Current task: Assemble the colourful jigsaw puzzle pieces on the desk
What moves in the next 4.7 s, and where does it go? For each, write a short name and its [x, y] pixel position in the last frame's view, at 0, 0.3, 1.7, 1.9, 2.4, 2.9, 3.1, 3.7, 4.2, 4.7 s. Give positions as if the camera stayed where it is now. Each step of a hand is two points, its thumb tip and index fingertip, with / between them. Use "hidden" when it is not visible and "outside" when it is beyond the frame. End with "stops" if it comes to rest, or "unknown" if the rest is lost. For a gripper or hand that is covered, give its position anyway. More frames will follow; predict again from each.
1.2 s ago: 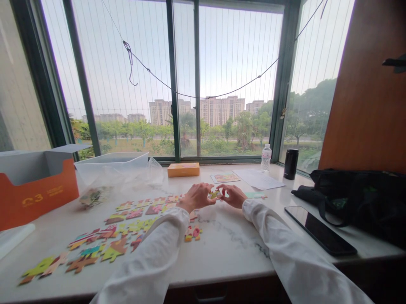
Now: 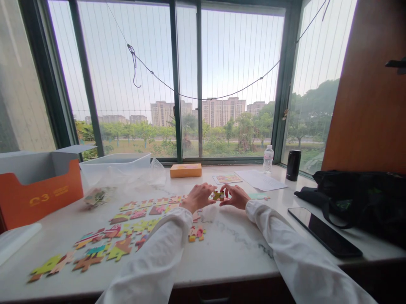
left hand: [216, 202]/[217, 191] [215, 203]/[218, 193] [215, 200]/[219, 193] [215, 200]/[218, 193] [220, 199]/[221, 188] [221, 202]/[221, 190] [222, 202]/[221, 191] [219, 200]/[222, 191] [218, 199]/[224, 192] [218, 197]/[225, 188]

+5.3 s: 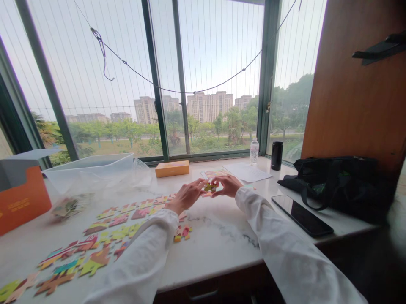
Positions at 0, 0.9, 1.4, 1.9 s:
left hand: [205, 192]/[212, 181] [205, 188]/[206, 176] stops
right hand: [212, 199]/[212, 186] [209, 191]/[208, 181] stops

